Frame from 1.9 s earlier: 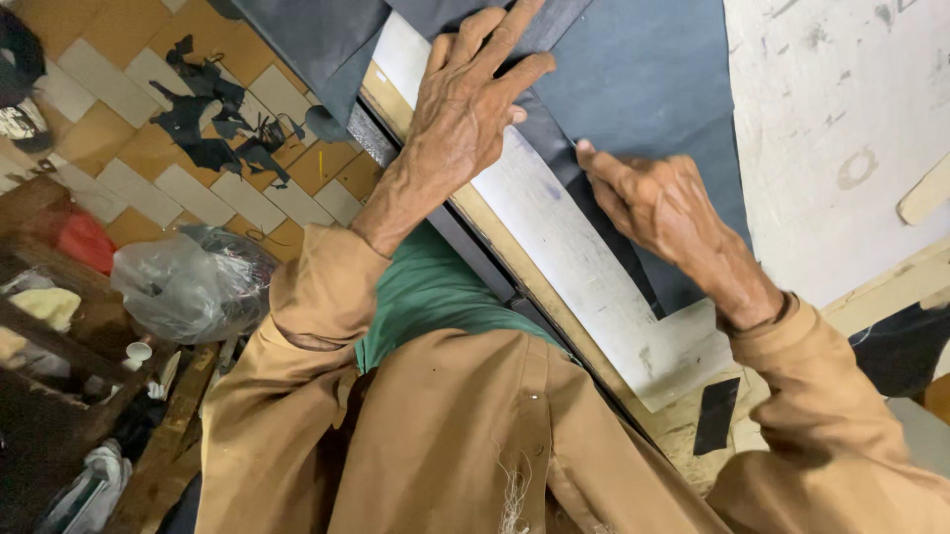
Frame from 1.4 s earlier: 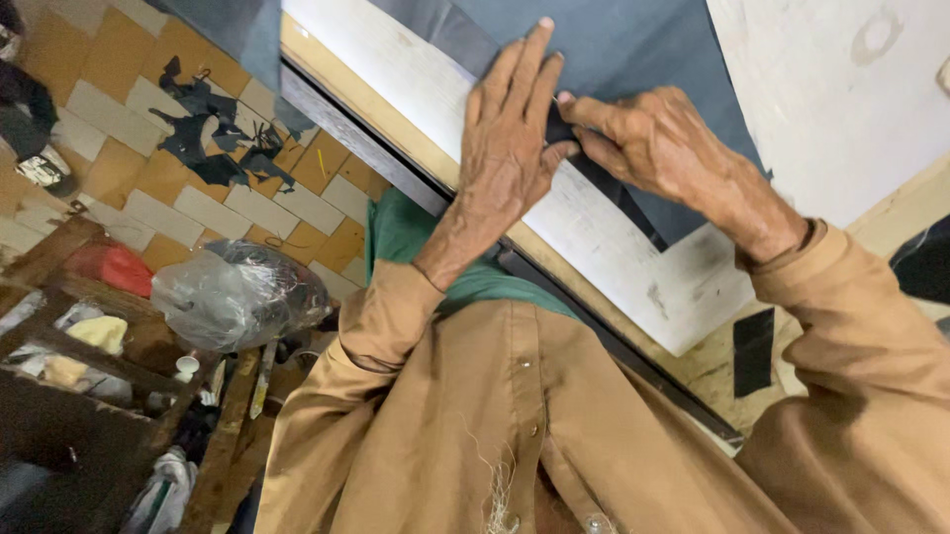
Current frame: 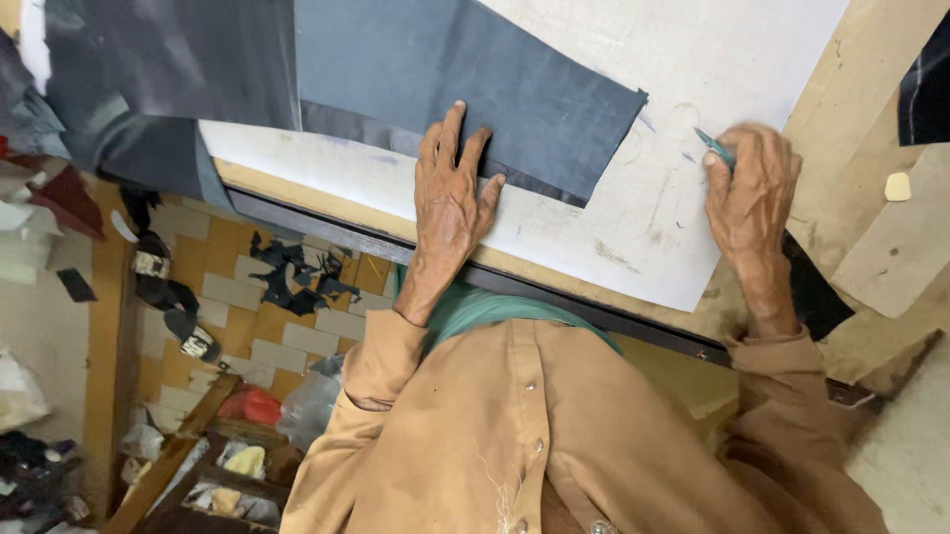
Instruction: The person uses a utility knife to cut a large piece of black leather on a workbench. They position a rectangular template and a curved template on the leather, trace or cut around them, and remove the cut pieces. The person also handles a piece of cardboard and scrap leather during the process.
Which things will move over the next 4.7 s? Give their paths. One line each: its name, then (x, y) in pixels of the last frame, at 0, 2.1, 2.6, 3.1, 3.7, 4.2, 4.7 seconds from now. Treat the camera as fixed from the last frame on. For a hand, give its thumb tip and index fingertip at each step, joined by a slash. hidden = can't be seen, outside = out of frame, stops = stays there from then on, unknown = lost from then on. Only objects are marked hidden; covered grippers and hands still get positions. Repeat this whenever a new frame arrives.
teal utility knife: (718, 150) (747, 134) hidden hidden hidden outside outside
large black leather hide: (156, 67) (156, 67) (156, 67) (156, 67) (130, 5) outside outside
thin black leather strip: (408, 144) (408, 144) (390, 235) hidden hidden hidden hidden
left hand: (496, 182)/(483, 132) outside (398, 293)/(400, 285) (243, 203)/(239, 183) (282, 117)/(284, 96) (256, 134)/(270, 125) (329, 4)/outside
right hand: (710, 157)/(726, 142) (798, 86)/(808, 68) (754, 141)/(767, 137) (740, 106)/(747, 98) unknown

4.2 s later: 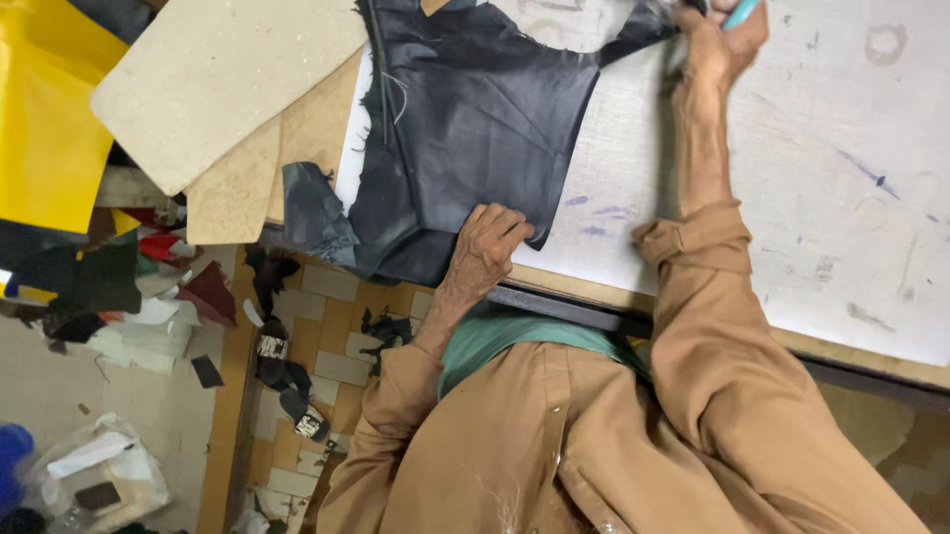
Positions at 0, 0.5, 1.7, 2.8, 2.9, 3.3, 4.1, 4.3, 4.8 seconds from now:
teal utility knife: (739, 13) (732, 108) (915, 385) outside stops
large black leather hide: (475, 141) (463, 126) (556, 154) (556, 154) (556, 154) (508, 158) (658, 120) (705, 155) (670, 152)
ragged looped leather scrap: (646, 27) (683, 34) (718, 48) hidden hidden hidden hidden hidden hidden
left hand: (510, 235)/(526, 227) (587, 129)/(593, 89) (693, 121)/(702, 120) (841, 361)/(853, 333) (743, 292)/(747, 267) (540, 317)/(533, 298) (527, 246)/(538, 215) (569, 265)/(575, 242) (473, 227)/(428, 213)
right hand: (695, 0)/outside (718, 121)/(711, 119) (913, 368)/(903, 361) (882, 235)/(936, 184) (771, 267)/(795, 208) (574, 97)/(585, 63) (895, 112)/(898, 127) (909, 150)/(928, 150) (818, 233)/(867, 203)

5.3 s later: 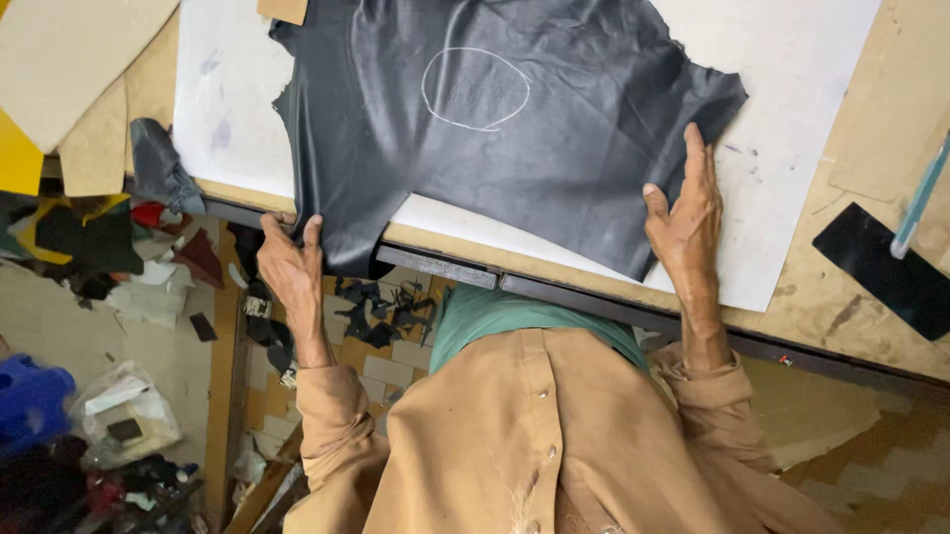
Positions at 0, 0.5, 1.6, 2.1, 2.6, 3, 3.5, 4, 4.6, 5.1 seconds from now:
large black leather hide: (482, 122) (480, 126) (440, 125) stops
curved blue-grey template: hidden hidden hidden hidden outside (505, 232) (337, 285) (539, 189) (585, 169) (598, 170)
left hand: (315, 214)/(283, 220) (600, 171)/(584, 104) (646, 138)/(658, 74) (639, 211)/(645, 182) (569, 257)/(556, 226) (504, 242)/(486, 200) (329, 306)/(324, 278) (494, 118)/(480, 95) (444, 199)/(434, 180) (447, 190)/(439, 183)
right hand: (647, 190)/(695, 126) (659, 211)/(721, 142) (725, 45)/outside unknown

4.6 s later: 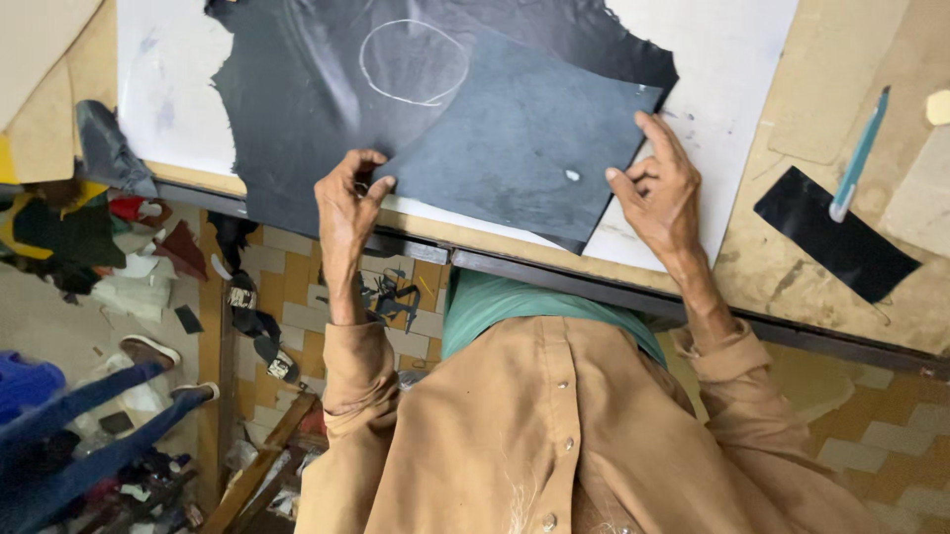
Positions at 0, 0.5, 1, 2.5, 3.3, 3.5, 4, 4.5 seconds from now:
left hand: (391, 175)/(381, 157) (392, 166)/(384, 159) (384, 168)/(385, 154) stops
right hand: (612, 173)/(640, 115) (656, 141)/(662, 114) (660, 118)/(667, 103) (656, 86)/(673, 112) (656, 88)/(678, 105) unknown

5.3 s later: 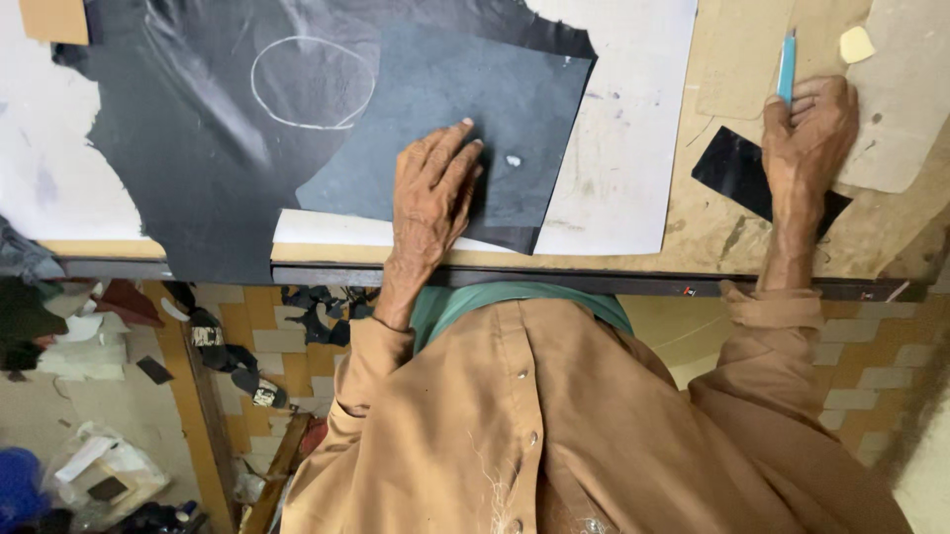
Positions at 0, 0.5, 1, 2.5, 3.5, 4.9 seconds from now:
teal utility knife: (785, 74) (708, 140) (589, 119) (631, 124) (446, 12) (732, 45)
left hand: (474, 168)/(473, 142) (540, 142)/(554, 99) (540, 176)/(570, 90) (541, 159)/(550, 103) (474, 127)/(451, 82) (460, 142)/(448, 98)
right hand: (778, 111)/(797, 101) (709, 135)/(693, 126) (582, 124)/(603, 92) (630, 140)/(636, 93) (429, 20)/(415, 13) (734, 60)/(738, 42)

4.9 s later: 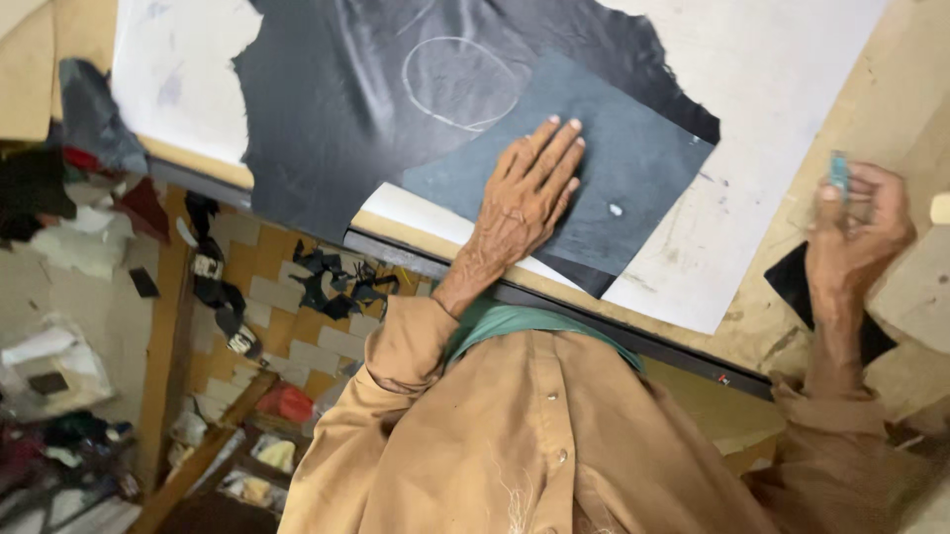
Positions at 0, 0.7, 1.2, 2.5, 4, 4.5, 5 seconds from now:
teal utility knife: (839, 181) (469, 143) (473, 145) outside (476, 266) (422, 220) (425, 254)
left hand: (567, 182)/(573, 142) (494, 217)/(488, 194) (493, 227)/(488, 210) (486, 226)/(488, 206) (427, 162)/(458, 155) (448, 183)/(466, 176) (447, 183)/(465, 177)
right hand: (829, 192)/(838, 178) (441, 161)/(423, 158) (432, 179)/(416, 162) outside/(608, 3) (471, 245)/(481, 226) (416, 216)/(425, 202) (421, 252)/(425, 231)

